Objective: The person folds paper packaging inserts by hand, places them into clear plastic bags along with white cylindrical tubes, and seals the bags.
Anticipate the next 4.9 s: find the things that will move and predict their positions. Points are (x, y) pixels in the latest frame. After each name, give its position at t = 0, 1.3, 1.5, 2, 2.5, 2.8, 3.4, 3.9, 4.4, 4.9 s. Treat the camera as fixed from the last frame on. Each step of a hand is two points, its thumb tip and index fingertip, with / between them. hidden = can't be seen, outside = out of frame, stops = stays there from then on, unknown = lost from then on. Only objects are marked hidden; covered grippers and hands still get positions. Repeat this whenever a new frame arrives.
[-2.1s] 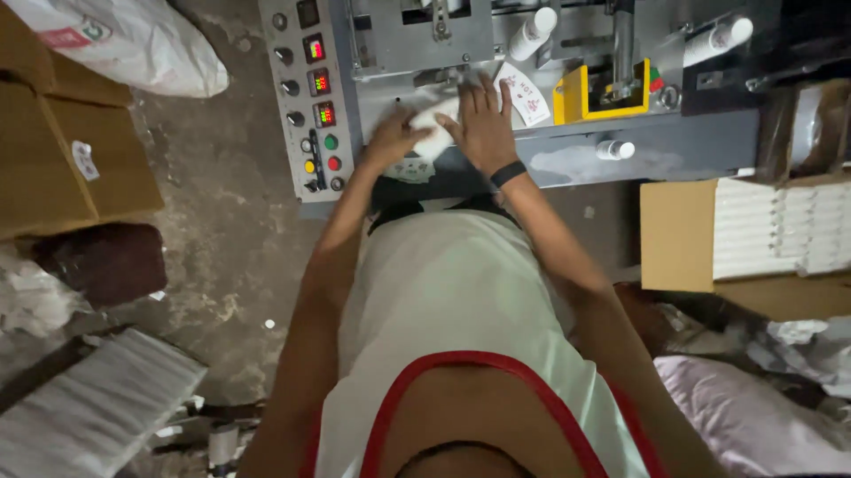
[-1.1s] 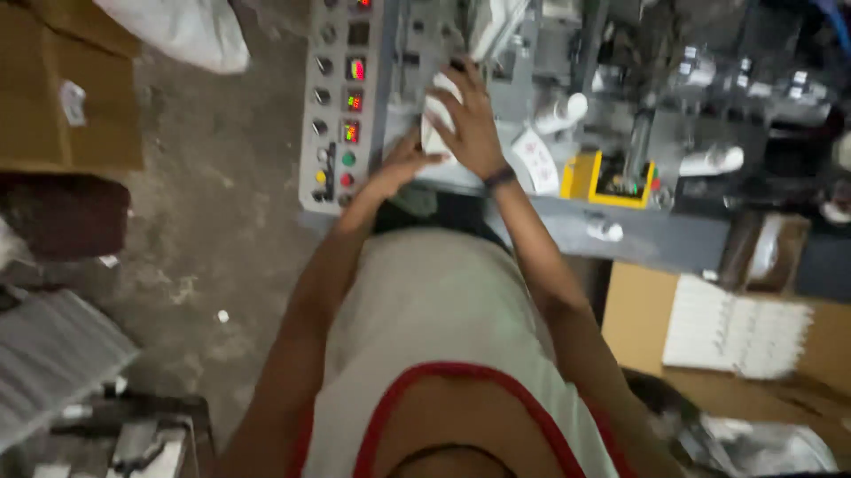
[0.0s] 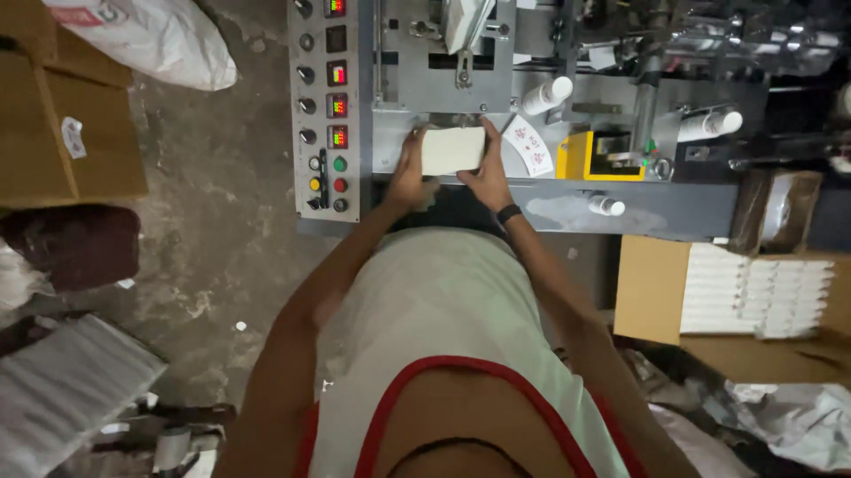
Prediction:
thick stack of paper blanks: (452, 150) outside outside outside outside hidden hidden hidden hidden hidden
thin stack of printed fan-shaped paper blanks: (528, 145) (528, 145) (528, 145) (515, 133) (532, 137) (525, 148) (525, 148) (528, 147) (530, 156) (530, 156)
left hand: (436, 179)/(422, 128) outside outside outside (478, 142)/(478, 129) (470, 92)/(481, 106) (439, 148)/(431, 139) (447, 176)/(450, 154) (466, 78)/(486, 114) (445, 132)/(448, 137)
right hand: (459, 172)/(484, 119) (498, 28)/(500, 4) (502, 17)/outside (513, 119)/(520, 109) (534, 159)/(548, 137) (469, 189)/(479, 139) (462, 179)/(455, 154) (529, 168)/(539, 149) (472, 180)/(483, 155) (467, 190)/(469, 162)

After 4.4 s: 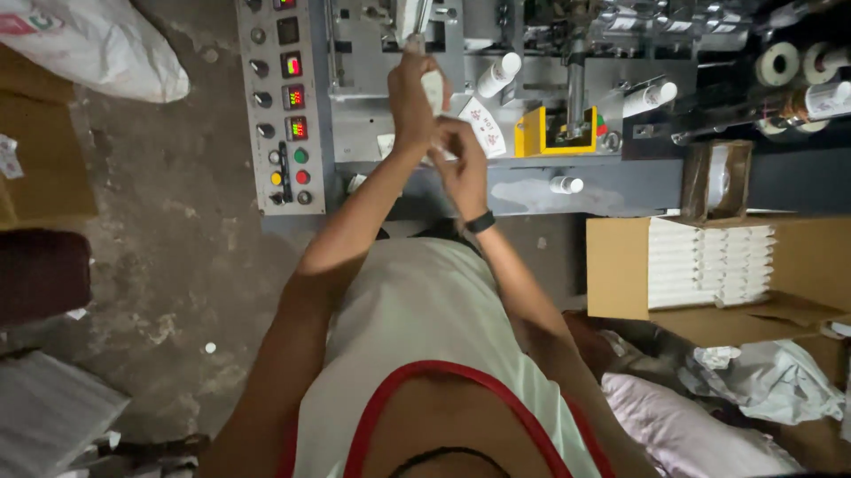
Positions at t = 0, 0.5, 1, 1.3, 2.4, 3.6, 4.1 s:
thin stack of printed fan-shaped paper blanks: (484, 127) (484, 127) (474, 135) (437, 160) (411, 171) (386, 92) hidden
stack of white paper cups: (499, 74) (499, 74) (499, 74) (499, 74) (499, 74) (499, 74) outside
left hand: (414, 50)/(436, 86) (400, 112)/(403, 118) (405, 165)/(406, 143) (436, 153)/(437, 137) (418, 195)/(407, 189) (377, 117)/(355, 78) (432, 88)/(412, 57)
right hand: (429, 152)/(437, 126) (427, 170)/(426, 141) (473, 157)/(487, 130) (446, 180)/(442, 145) (402, 174)/(406, 139) (424, 113)/(409, 82) (484, 17)/outside

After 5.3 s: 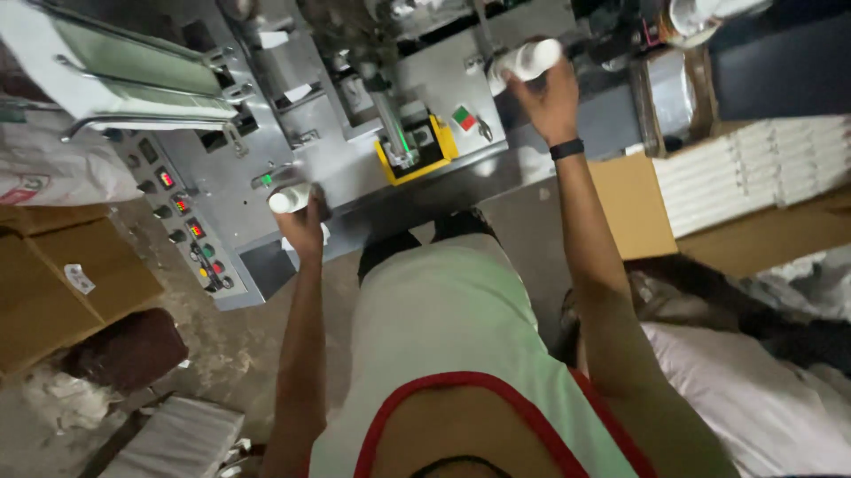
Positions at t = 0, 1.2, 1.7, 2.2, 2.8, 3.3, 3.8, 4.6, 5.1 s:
stack of white paper cups: (291, 199) (257, 211) stops
stack of white paper cups: (524, 64) hidden hidden (285, 182) (244, 228) (250, 226) (274, 208) stops
long stack of nested paper cups: hidden (541, 146) (301, 238) (246, 309) (267, 301) (241, 311) (243, 304) (276, 331) (281, 276)
stack of white paper cups: hidden hidden hidden hidden hidden hidden hidden (312, 224) (314, 180)
left hand: (313, 194)/(298, 186) (424, 201)/(444, 190) (284, 272)/(324, 239) (223, 294)/(229, 265) (264, 300)/(236, 267) (230, 300)/(208, 274) (234, 292)/(207, 270) (259, 319)/(304, 303) (287, 280)/(287, 271)
right hand: (516, 75)/(539, 49) (548, 272)/(502, 101) (273, 185)/(261, 146) (290, 198)/(286, 169) (264, 246)/(258, 219) (252, 229)/(236, 213) (277, 224)/(249, 209) (272, 312)/(261, 268) (287, 218)/(289, 188)

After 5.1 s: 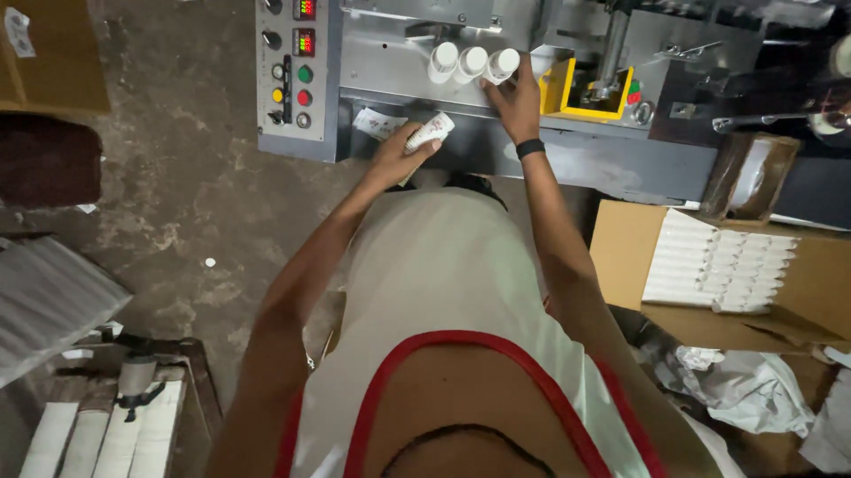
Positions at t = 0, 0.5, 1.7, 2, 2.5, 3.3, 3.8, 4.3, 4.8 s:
long stack of nested paper cups: (425, 138) (450, 150) (485, 131) (454, 130) (489, 124) (639, 165) outside hidden hidden
stack of white paper cups: hidden hidden (541, 97) (522, 75) (532, 77) stops
clear plastic bag: hidden hidden hidden hidden hidden hidden hidden (755, 175) (813, 180)
left hand: (437, 144)/(427, 138) (453, 143)/(449, 131) (471, 117)/(484, 117) (458, 126)/(457, 116) (473, 112)/(483, 113) (620, 151)/(618, 149) outside unknown
right hand: (482, 82)/(507, 53) (497, 73)/(523, 49) (503, 122)/(538, 81) (511, 85)/(539, 57) (499, 132)/(521, 103) (637, 170)/(648, 153) (766, 175)/(774, 170) (735, 194)/(740, 189) (806, 197)/(806, 195)

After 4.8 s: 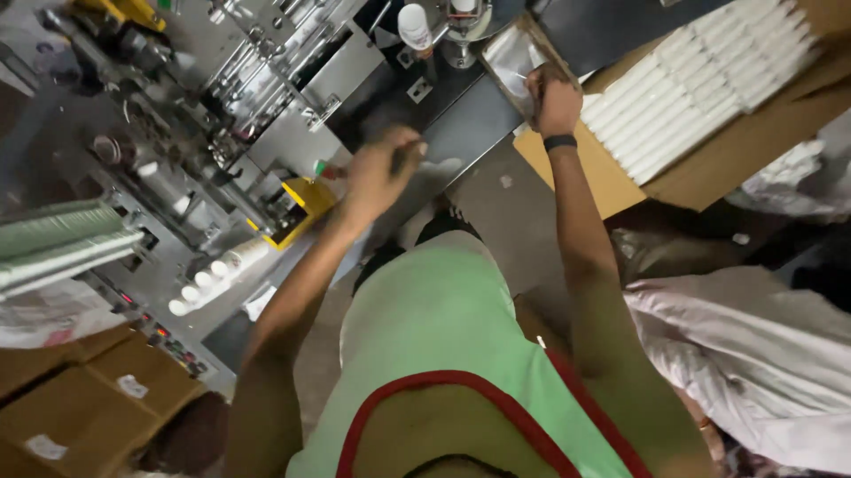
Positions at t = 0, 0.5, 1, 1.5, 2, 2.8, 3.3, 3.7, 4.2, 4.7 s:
stack of white paper cups: (237, 262) (237, 262) (237, 262) (237, 262) (237, 262) (237, 262) (237, 262) (254, 266) (251, 355) (284, 337)
clear plastic bag: (521, 69) (399, 208) (316, 239) (245, 315) (224, 347) (245, 338) (208, 260) (250, 260) (248, 354) (280, 331)
left hand: (419, 152)/(416, 137) (404, 188)/(410, 177) (321, 274)/(323, 259) (260, 310)/(259, 308) (188, 370)/(193, 374) (246, 351)/(245, 346) (237, 299)/(224, 290) (270, 308)/(256, 293) (247, 323)/(250, 307) (272, 324)/(271, 308)
right hand: (533, 86)/(532, 83) (404, 240)/(405, 225) (306, 218)/(306, 210) (244, 321)/(228, 298) (259, 322)/(257, 309) (270, 351)/(264, 354) (228, 250)/(221, 246) (291, 263)/(290, 260) (209, 387)/(203, 379) (259, 354)/(249, 312)

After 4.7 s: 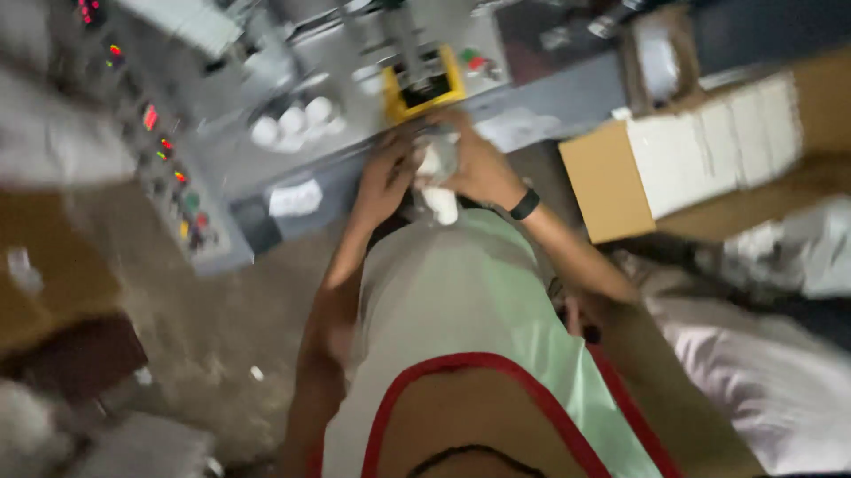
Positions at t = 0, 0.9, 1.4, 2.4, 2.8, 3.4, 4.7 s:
stack of white paper cups: (323, 116) (323, 116) (323, 116) (333, 125) (396, 172) (402, 169) hidden
clear plastic bag: hidden (414, 168) (368, 169) (330, 123) (388, 176) (399, 161) hidden
left hand: (417, 165)/(418, 149) (377, 148)/(370, 158) (347, 177)/(333, 181) (339, 165)/(338, 143) (348, 187)/(336, 163) (392, 140)/(389, 129) (378, 158)/(378, 157)
right hand: (422, 179)/(433, 126) (441, 170)/(427, 154) (385, 168)/(383, 152) (354, 120)/(341, 112) (329, 230)/(327, 217) (394, 158)/(393, 129) (413, 166)/(409, 148)

